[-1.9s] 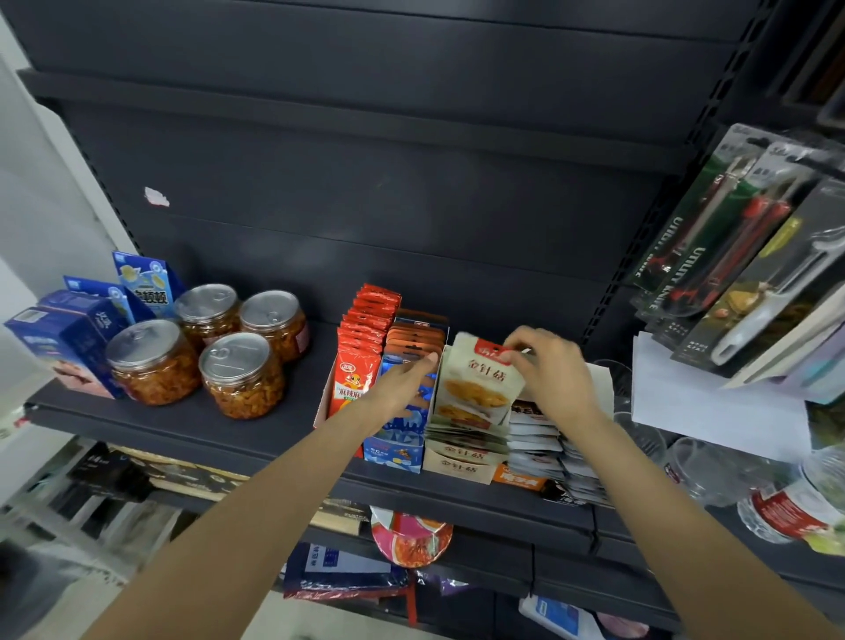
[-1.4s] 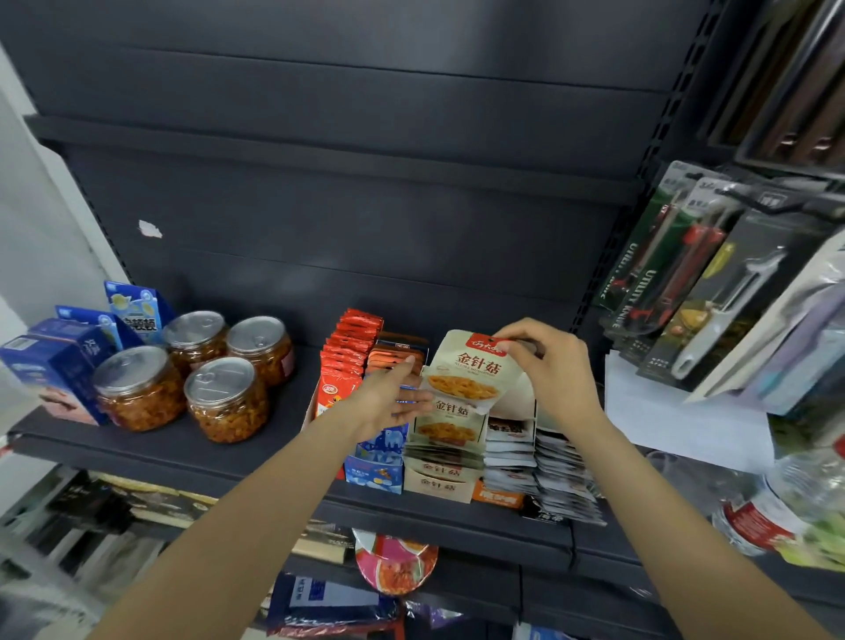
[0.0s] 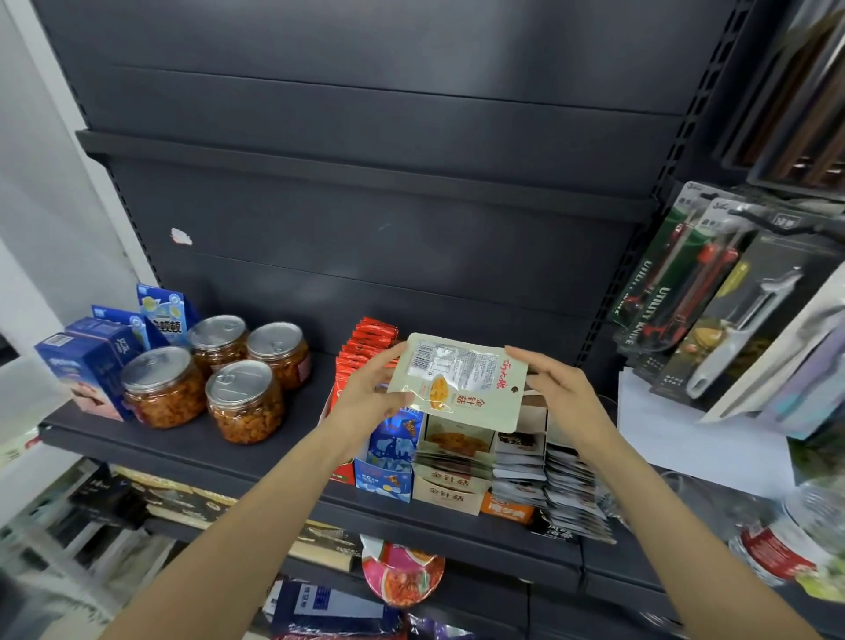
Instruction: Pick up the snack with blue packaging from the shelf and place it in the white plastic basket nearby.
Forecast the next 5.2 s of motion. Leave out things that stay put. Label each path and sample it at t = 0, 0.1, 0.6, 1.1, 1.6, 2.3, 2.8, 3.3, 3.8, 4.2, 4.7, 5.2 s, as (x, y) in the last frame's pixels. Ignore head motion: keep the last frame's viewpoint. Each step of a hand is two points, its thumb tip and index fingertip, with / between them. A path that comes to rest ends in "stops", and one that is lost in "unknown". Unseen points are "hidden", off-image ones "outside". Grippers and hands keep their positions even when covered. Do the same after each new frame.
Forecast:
cream enoki mushroom snack packet: (459, 381) (458, 379) (472, 390) (472, 390) (504, 378) (522, 374) (501, 376) (463, 421) (458, 429) hidden hidden hidden
cream enoki mushroom snack packet: (458, 438) (458, 438) (458, 438) (458, 438) hidden hidden hidden (466, 386) (464, 391) (460, 413) (479, 372) (488, 343)
left hand: (412, 397)/(412, 347) (410, 396)/(411, 356) (414, 393)/(429, 394) (421, 398)/(433, 394) (433, 426)/(436, 410) (439, 412)/(442, 392) (441, 396)/(445, 387) (434, 393)/(439, 388) (435, 392)/(441, 388) (430, 394)/(441, 369) (415, 396)/(446, 373) (410, 355)/(440, 382)
right hand: (525, 376)/(505, 346) (527, 383)/(503, 354) (515, 377)/(509, 371) (517, 377)/(510, 367) (545, 360)/(540, 348) (565, 358)/(561, 346) (546, 356)/(539, 346) (480, 399)/(473, 389) (482, 403)/(481, 389) (498, 414)/(492, 401) (521, 354)/(520, 354) (546, 333)/(541, 331)

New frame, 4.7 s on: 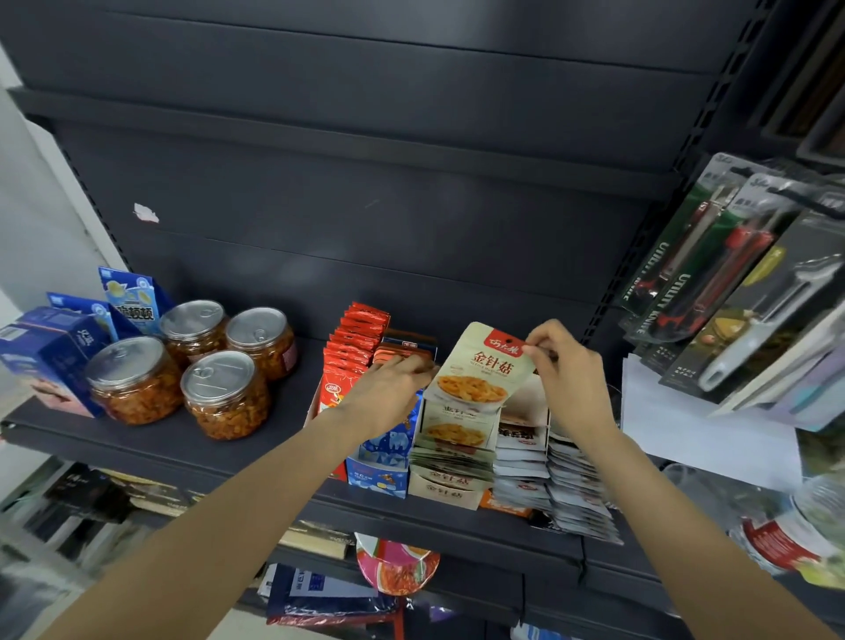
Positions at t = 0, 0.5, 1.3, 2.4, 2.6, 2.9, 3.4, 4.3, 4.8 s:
cream enoki mushroom snack packet: (481, 369) (491, 340) (476, 384) (486, 403) (476, 414) (454, 428) hidden hidden hidden
cream enoki mushroom snack packet: (457, 428) (457, 428) (457, 428) (457, 428) (457, 428) (457, 428) (452, 426) (454, 412) (467, 400)
left hand: (410, 390)/(443, 364) (405, 349)/(437, 378) (408, 390)/(406, 334) (411, 391)/(421, 392) (405, 404)/(417, 400) (415, 387)/(420, 377) (416, 390)/(426, 387) (423, 389)/(435, 378) (431, 401)/(440, 369)
right hand: (526, 347)/(525, 348) (557, 328)/(553, 327) (535, 399)/(536, 350) (529, 394)/(521, 385) (517, 398)/(500, 382) (483, 412)/(455, 393) (478, 408)/(469, 383) (489, 386)/(484, 382) (506, 356)/(505, 359)

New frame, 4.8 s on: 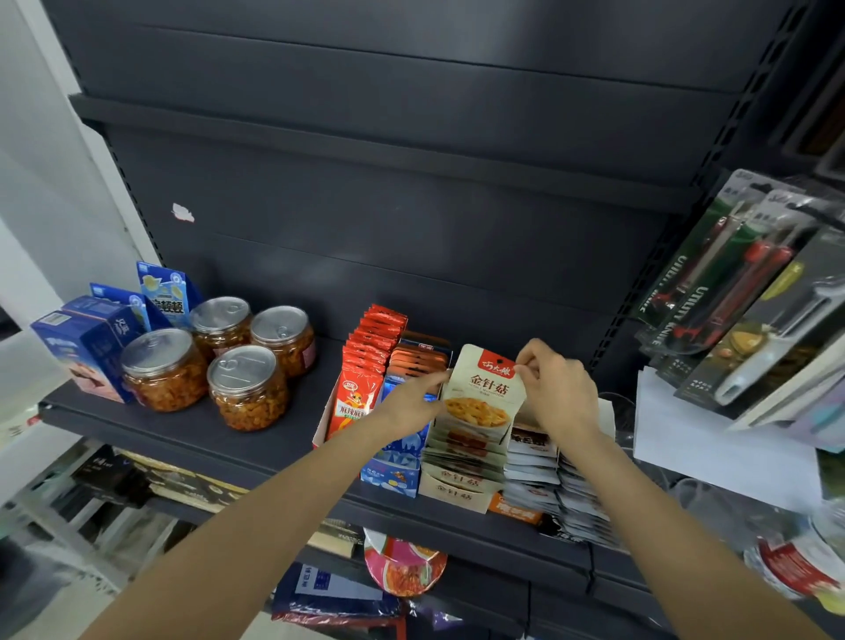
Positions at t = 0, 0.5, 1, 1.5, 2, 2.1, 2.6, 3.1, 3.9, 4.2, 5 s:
cream enoki mushroom snack packet: (483, 393) (532, 366) (530, 355) (543, 349) (536, 349) (530, 353) (509, 376) (505, 374) (521, 382) (536, 381) (511, 390)
left hand: (445, 401)/(455, 371) (448, 366)/(453, 365) (445, 382)/(453, 364) (451, 401)/(447, 379) (442, 356)/(459, 384) (441, 354)/(466, 383) (443, 382)/(440, 340) (436, 380)/(438, 314) (439, 387)/(448, 382) (443, 422)/(441, 373) (446, 374)/(455, 373)
right hand: (521, 360)/(520, 363) (579, 334)/(564, 333) (580, 332)/(566, 328) (600, 337)/(591, 333) (593, 336)/(586, 331) (588, 340)/(582, 334) (566, 360)/(551, 345) (547, 387)/(554, 342) (568, 358)/(560, 348) (581, 358)/(574, 347) (547, 371)/(539, 361)

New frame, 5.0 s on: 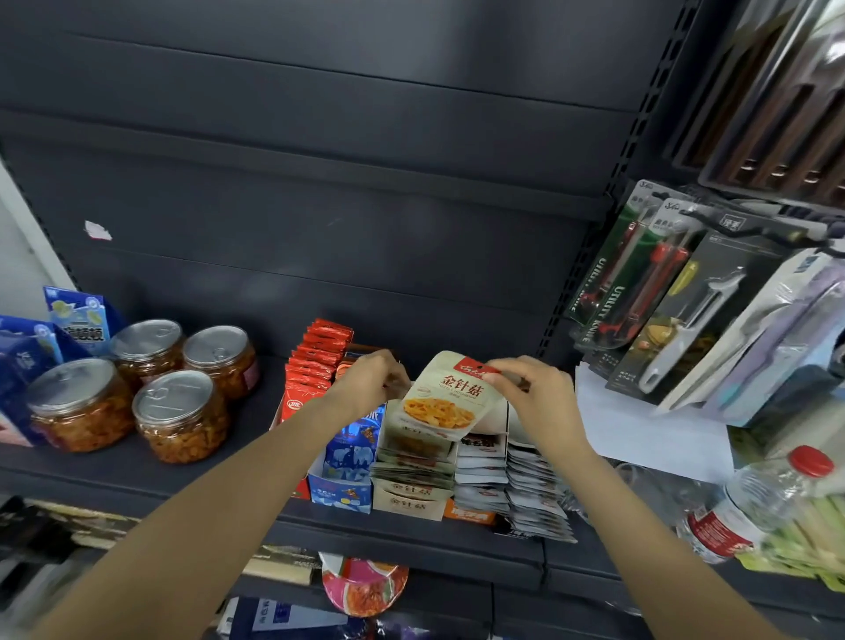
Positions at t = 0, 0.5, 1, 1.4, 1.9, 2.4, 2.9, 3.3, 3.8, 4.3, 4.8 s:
cream enoki mushroom snack packet: (448, 397) (413, 436) hidden hidden hidden hidden hidden hidden hidden hidden hidden
cream enoki mushroom snack packet: hidden (417, 410) (422, 412) (425, 407) (424, 415) (441, 391) (493, 350) (487, 359) (482, 362) (460, 333) (443, 386)
cream enoki mushroom snack packet: hidden hidden hidden hidden hidden hidden (424, 417) (420, 439) (421, 429) (421, 429) hidden
left hand: (394, 385)/(403, 383) (403, 391)/(409, 385) (397, 395)/(407, 379) (400, 394)/(408, 371) (405, 449)/(405, 365) (398, 418)/(405, 376) (399, 391)/(406, 378) (397, 417)/(398, 412) (394, 428)/(404, 404) (382, 361)/(405, 383) (382, 397)/(382, 354)
right hand: (487, 374)/(479, 365) (437, 426)/(429, 413) (447, 384)/(449, 385) (456, 380)/(461, 381) (457, 384)/(456, 387) (491, 369)/(492, 373) (549, 342)/(551, 346) (544, 350)/(546, 353) (537, 348)/(536, 349) (530, 324)/(510, 318) (500, 364)/(484, 358)

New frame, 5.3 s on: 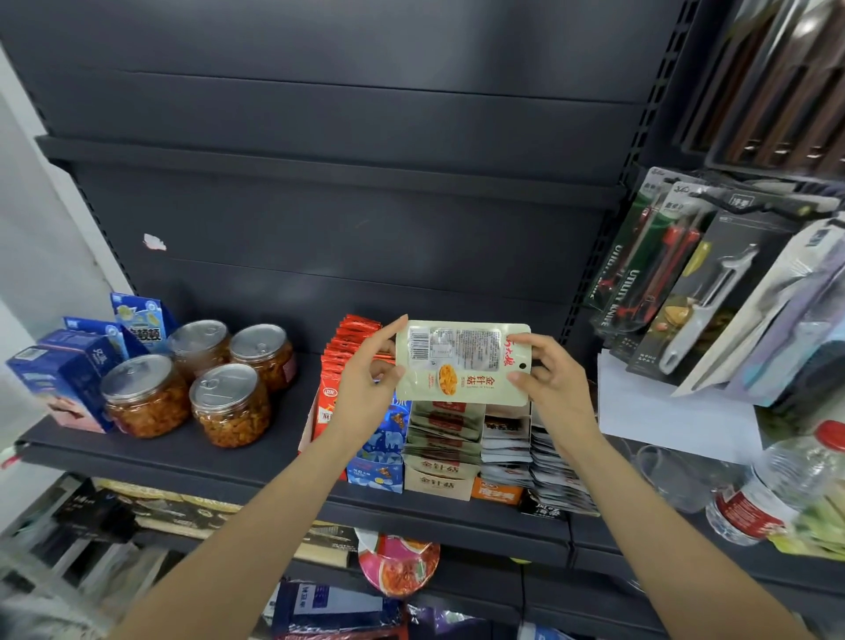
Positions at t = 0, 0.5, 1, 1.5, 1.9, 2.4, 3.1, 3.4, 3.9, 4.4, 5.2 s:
cream enoki mushroom snack packet: (463, 363) (459, 369) (477, 368) (481, 366) (470, 396) (439, 419) hidden hidden hidden hidden hidden
cream enoki mushroom snack packet: hidden hidden hidden hidden hidden (443, 403) (441, 407) (442, 410) (442, 407) (445, 400) (473, 361)
left hand: (399, 371)/(406, 318) (400, 379)/(412, 361) (403, 387)/(411, 377) (419, 407)/(422, 397) (423, 395)/(425, 394) (414, 392)/(419, 390) (418, 393)/(421, 390) (418, 394)/(421, 391) (420, 393)/(422, 392) (419, 389)/(420, 385) (417, 392)/(413, 385)
right hand: (510, 373)/(510, 342) (519, 360)/(505, 346) (530, 356)/(525, 346) (538, 355)/(530, 343) (510, 383)/(505, 373) (462, 410)/(452, 404) (460, 412)/(455, 414) (462, 397)/(462, 393) (463, 408)/(465, 407) (468, 404)/(460, 404) (531, 334)/(514, 332)

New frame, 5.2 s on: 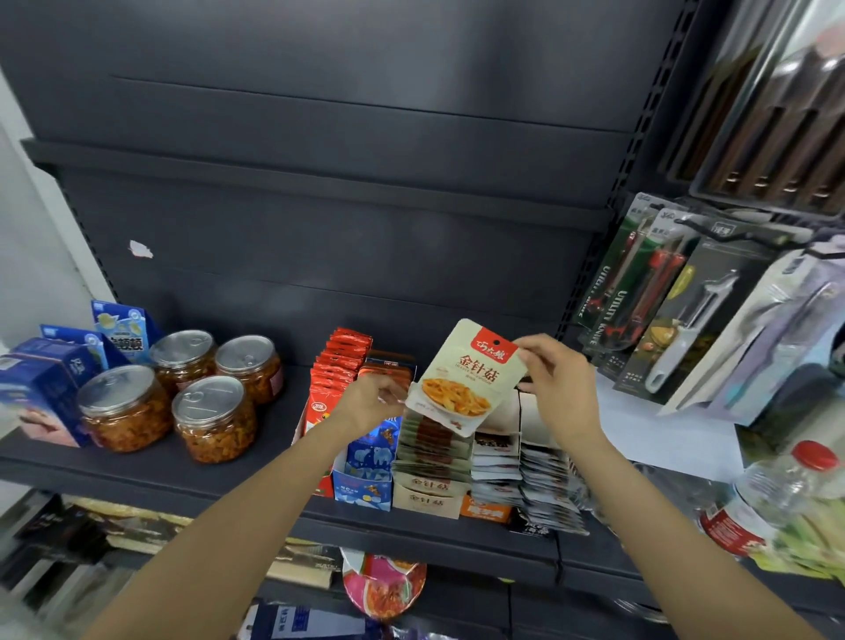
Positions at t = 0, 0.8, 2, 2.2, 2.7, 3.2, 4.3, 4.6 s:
cream enoki mushroom snack packet: (466, 377) (456, 398) (453, 389) (476, 379) (489, 385) (490, 379) (441, 422) (433, 416)
left hand: (408, 408)/(404, 400) (406, 394)/(403, 360) (408, 393)/(412, 386) (401, 399)/(405, 394) (414, 425)/(421, 396) (415, 424)/(418, 411) (409, 401)/(414, 398) (405, 399)/(410, 396)
right hand: (523, 352)/(507, 350) (517, 368)/(502, 360) (519, 379)/(506, 370) (527, 363)/(521, 356) (529, 365)/(526, 355) (528, 361)/(523, 351) (459, 405)/(451, 395) (441, 428)/(432, 419)

